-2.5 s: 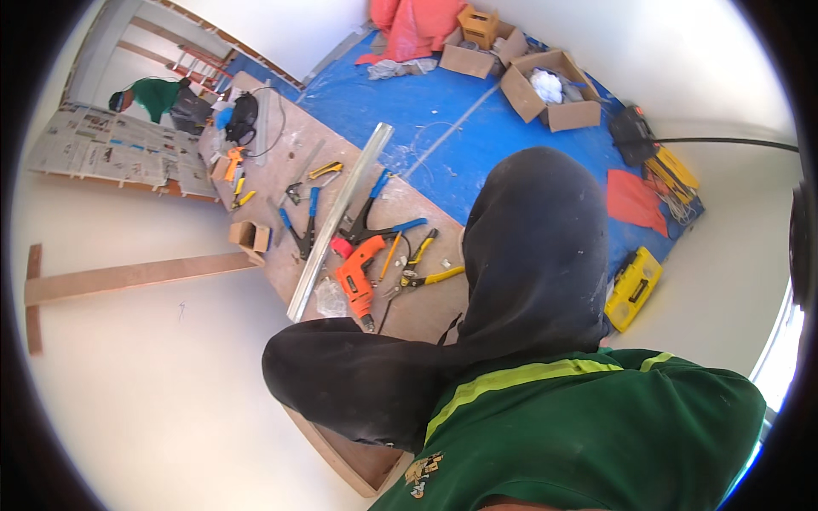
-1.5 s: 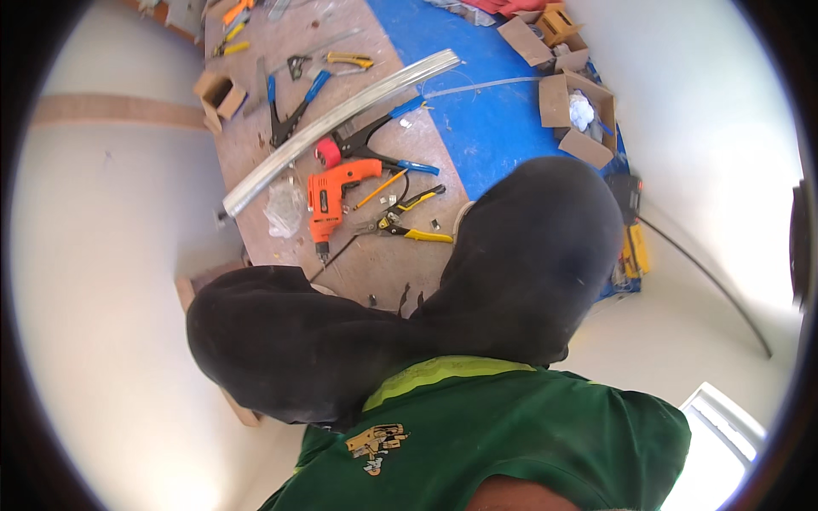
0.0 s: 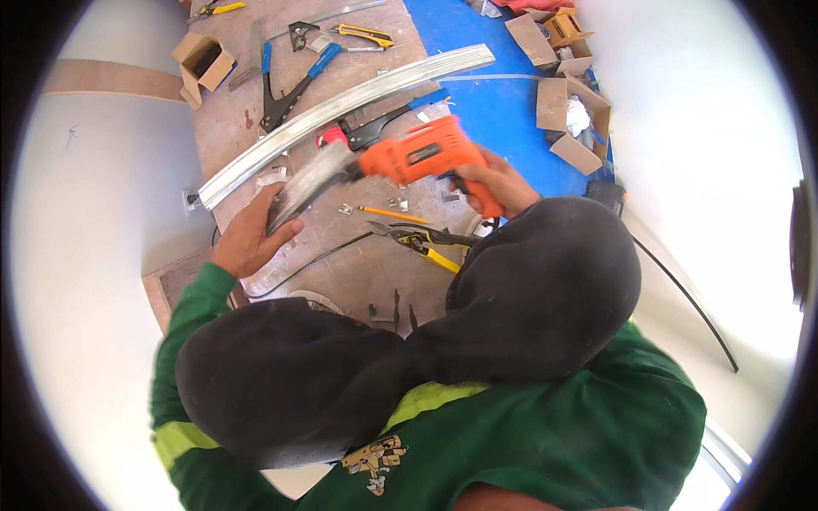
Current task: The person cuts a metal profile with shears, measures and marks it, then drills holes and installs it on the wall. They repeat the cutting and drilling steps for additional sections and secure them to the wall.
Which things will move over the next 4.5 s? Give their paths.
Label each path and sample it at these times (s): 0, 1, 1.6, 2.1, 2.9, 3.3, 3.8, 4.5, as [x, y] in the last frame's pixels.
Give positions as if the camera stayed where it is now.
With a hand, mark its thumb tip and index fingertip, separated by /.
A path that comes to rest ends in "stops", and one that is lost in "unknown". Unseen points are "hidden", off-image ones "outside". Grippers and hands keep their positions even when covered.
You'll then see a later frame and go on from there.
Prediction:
orange electric drill: [428, 151] [530, 140] [493, 162] [506, 132] [489, 129] [487, 124] [478, 116] [478, 117]
short metal profile: [304, 188] [370, 94] [360, 168] stops
left hand: [298, 226]/[279, 185] [386, 105]/[368, 75] [390, 171]/[386, 136] stops
right hand: [461, 169]/[451, 158] [542, 181]/[545, 166] [498, 188]/[507, 157] [511, 160]/[519, 130] [502, 156]/[507, 123] [500, 149]/[508, 127] [497, 141]/[506, 121] [493, 142]/[500, 123]

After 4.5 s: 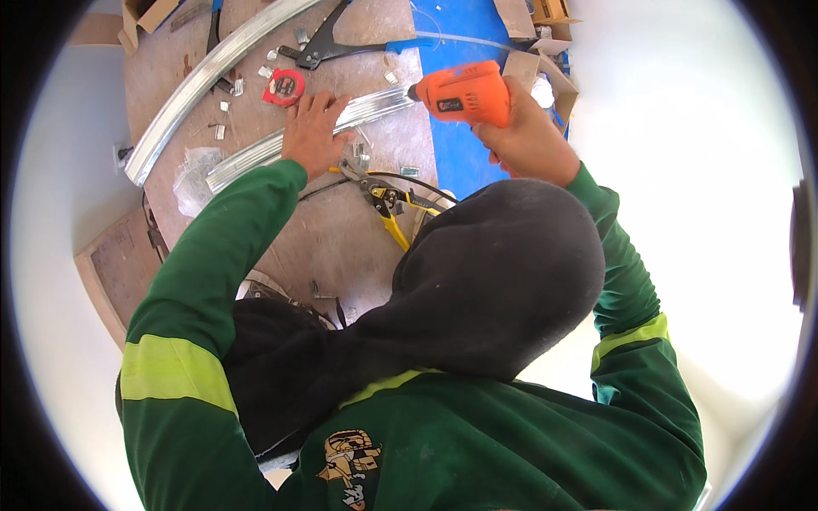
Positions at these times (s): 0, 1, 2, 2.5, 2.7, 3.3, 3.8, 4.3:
orange electric drill: [467, 96] [529, 127] [465, 128] [462, 129] [462, 128] [462, 126] [453, 114] [461, 116]
short metal profile: [308, 132] [302, 72] [292, 140] stops
left hand: [347, 135]/[348, 97] [284, 40]/[264, 45] [253, 129]/[257, 153] [255, 129]/[257, 150] [255, 126]/[257, 149] [257, 129]/[256, 146] stops
right hand: [476, 126]/[485, 104] [523, 163]/[532, 134] [479, 161]/[486, 124] [479, 168]/[489, 121] [479, 168]/[487, 123] [478, 161]/[486, 123] [471, 146]/[474, 110] [482, 145]/[481, 105]

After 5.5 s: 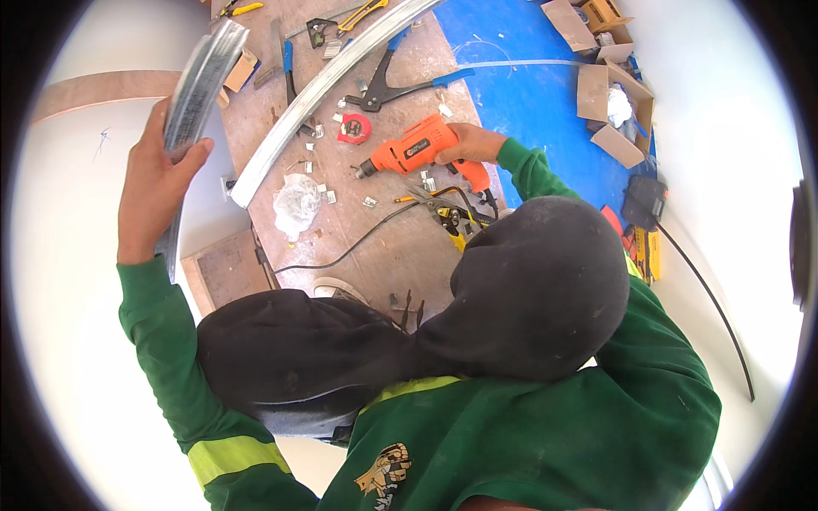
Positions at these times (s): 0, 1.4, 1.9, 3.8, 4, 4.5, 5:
orange electric drill: [421, 146] outside hidden hidden hidden hidden hidden
short metal profile: [184, 134] [161, 249] hidden hidden hidden hidden hidden
left hand: [205, 137]/[188, 100] [165, 214]/[142, 218] unknown
right hand: [438, 159]/[434, 148] outside unknown

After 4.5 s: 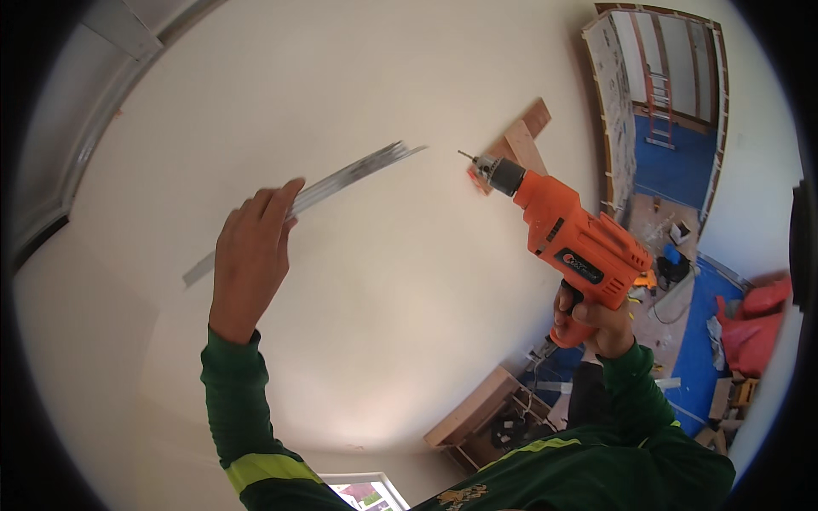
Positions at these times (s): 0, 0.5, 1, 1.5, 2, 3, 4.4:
orange electric drill: [578, 245] [528, 169] [536, 160] [485, 131] [347, 93] [269, 105] [258, 112]
short metal profile: [297, 203] [258, 7] [249, 4] [243, 8] [219, 20] [236, 44] [243, 50]
left hand: [289, 215]/[297, 177] [256, 15]/outside [240, 8]/outside [239, 11]/outside [244, 15]/[224, 7] [286, 27]/[268, 14] [290, 30]/[273, 19]
right hand: [576, 312]/[568, 273] [548, 208]/[531, 188] [556, 189]/[537, 175] [501, 153]/[487, 144] [355, 110]/[342, 112] [267, 117]/[258, 117] [255, 122]/[249, 122]

